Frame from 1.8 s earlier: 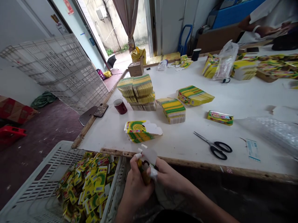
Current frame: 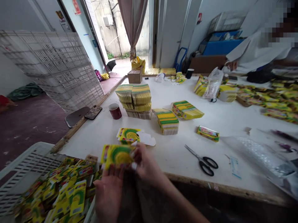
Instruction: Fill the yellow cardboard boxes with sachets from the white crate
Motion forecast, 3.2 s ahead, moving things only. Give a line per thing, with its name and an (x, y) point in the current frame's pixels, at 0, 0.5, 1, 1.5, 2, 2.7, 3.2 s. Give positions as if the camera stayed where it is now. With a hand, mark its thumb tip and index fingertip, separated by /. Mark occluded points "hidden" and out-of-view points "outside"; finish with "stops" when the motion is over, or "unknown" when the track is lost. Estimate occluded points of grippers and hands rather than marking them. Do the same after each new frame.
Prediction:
yellow cardboard box: (118, 155) (115, 176) (125, 180) (136, 185) (134, 188) (128, 183) (127, 186)
right hand: (133, 164)/(131, 148) (119, 201)/(124, 175) (137, 181)/(129, 185) (137, 173)/(130, 163) (141, 185)/(129, 167) (142, 187)/(134, 177) (142, 191)/(135, 184)

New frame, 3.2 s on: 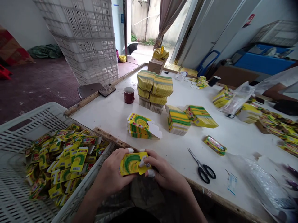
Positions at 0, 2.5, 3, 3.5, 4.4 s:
yellow cardboard box: (141, 122) hidden hidden (121, 154) (132, 160)

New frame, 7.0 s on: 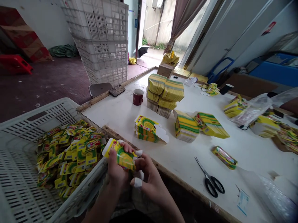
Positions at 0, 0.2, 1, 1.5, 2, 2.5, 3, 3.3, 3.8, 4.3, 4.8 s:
yellow cardboard box: (122, 155) (134, 155) (140, 152) (138, 163) (144, 168) (145, 160) (143, 159) (98, 143) hidden hidden hidden
yellow cardboard box: (148, 125) (148, 125) (148, 125) (148, 125) (148, 125) (148, 125) (148, 125) (148, 125) (145, 130) (135, 154) (140, 160)
left hand: (113, 148)/(125, 150) (124, 154)/(133, 144) (135, 154)/(139, 151) (141, 183)/(134, 145) (147, 174)/(146, 156) (140, 166)/(141, 150) (143, 167)/(139, 149) (103, 147)/(109, 143) (120, 152)/(125, 140) (128, 153)/(131, 149) (143, 173)/(140, 149)
right hand: (128, 183)/(133, 154) (139, 165)/(139, 154) (146, 158)/(143, 154) (149, 168)/(140, 170) (147, 161)/(143, 150) (151, 164)/(149, 148) (146, 167)/(147, 149) (151, 141)/(158, 129) (150, 144)/(154, 131) (138, 162)/(138, 152) (147, 167)/(144, 155)

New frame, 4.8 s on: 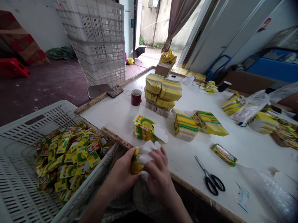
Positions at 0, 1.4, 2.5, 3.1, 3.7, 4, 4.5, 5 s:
yellow cardboard box: (139, 161) (129, 155) hidden hidden hidden hidden hidden hidden
yellow cardboard box: (146, 124) (146, 124) (132, 156) (141, 167) (144, 170) (146, 168) (141, 164) (140, 162)
left hand: (143, 174)/(139, 149) (134, 160)/(123, 146) (125, 154)/(129, 151) (146, 173)/(140, 151) (141, 178)/(147, 157) (143, 174)/(146, 156) (141, 170)/(138, 156) (137, 171)/(138, 153)
right hand: (146, 167)/(142, 155) (139, 166)/(148, 140) (136, 163)/(135, 155) (151, 164)/(168, 143) (148, 158)/(140, 148) (144, 166)/(144, 147) (146, 165)/(147, 147) (145, 174)/(141, 161)

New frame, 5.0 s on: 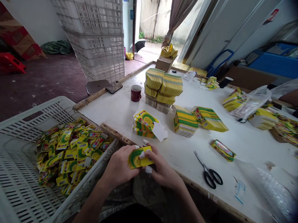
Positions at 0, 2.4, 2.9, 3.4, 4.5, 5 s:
yellow cardboard box: (147, 120) (147, 120) (147, 119) (145, 120) (137, 136) (127, 150)
right hand: (146, 169)/(141, 156) (162, 133)/(161, 123) (159, 128)/(159, 119) (156, 132)/(154, 122) (151, 152)/(152, 133) (130, 179)/(133, 153)

